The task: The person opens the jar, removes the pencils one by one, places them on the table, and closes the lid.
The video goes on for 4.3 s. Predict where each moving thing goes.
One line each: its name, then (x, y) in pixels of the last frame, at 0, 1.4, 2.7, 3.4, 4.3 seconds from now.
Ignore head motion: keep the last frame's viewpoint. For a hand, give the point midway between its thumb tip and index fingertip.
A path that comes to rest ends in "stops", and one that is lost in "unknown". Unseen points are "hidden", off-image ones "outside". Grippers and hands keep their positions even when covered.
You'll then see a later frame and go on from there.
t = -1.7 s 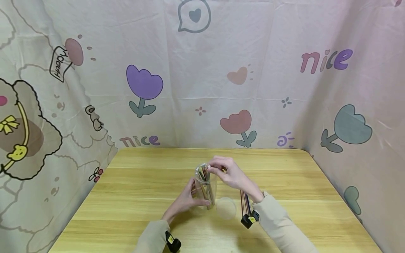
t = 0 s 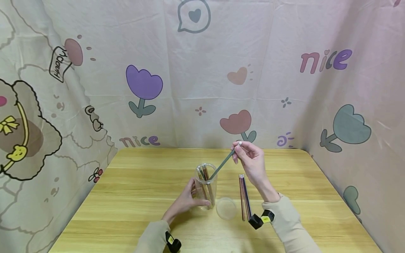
teal pencil: (222, 164) (251, 153) (257, 183) (255, 192) (254, 197)
right hand: (230, 147) (267, 136) (252, 160) (248, 169) (244, 176)

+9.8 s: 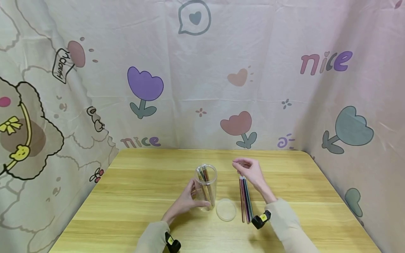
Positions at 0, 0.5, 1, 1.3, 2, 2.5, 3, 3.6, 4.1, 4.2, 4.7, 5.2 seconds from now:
yellow pencil: hidden hidden hidden hidden hidden (208, 187) (209, 187) (209, 186) (211, 178) (212, 176) (213, 174) (216, 169)
right hand: (228, 164) (213, 164) (203, 166) (201, 166) (201, 168) (201, 172) (201, 174) (203, 170) (208, 161) (209, 160) (212, 158) (219, 153)

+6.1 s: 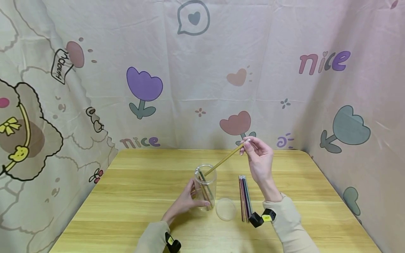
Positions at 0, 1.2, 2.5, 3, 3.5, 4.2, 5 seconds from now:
yellow pencil: (225, 160) (243, 157) (254, 178) (254, 183) (256, 190) (256, 193) (255, 196)
right hand: (240, 141) (262, 138) (253, 152) (250, 158) (249, 165) (248, 169) (247, 175)

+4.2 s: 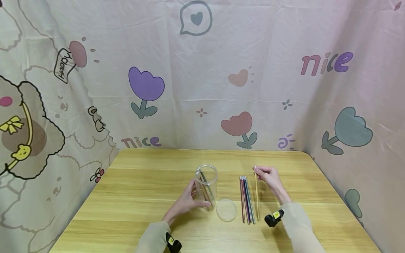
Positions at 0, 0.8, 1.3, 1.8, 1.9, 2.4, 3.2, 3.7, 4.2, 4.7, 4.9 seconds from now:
right hand: (249, 170) (248, 175) (246, 177) (244, 178) stops

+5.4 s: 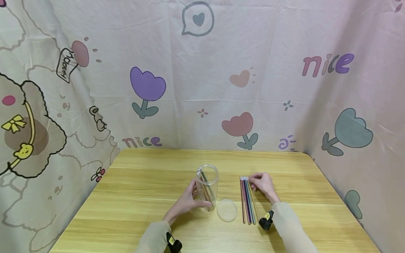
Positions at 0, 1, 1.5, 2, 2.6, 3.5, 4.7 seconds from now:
right hand: (245, 180) (230, 163) (210, 165) (199, 168) (195, 171) (197, 174) (199, 172)

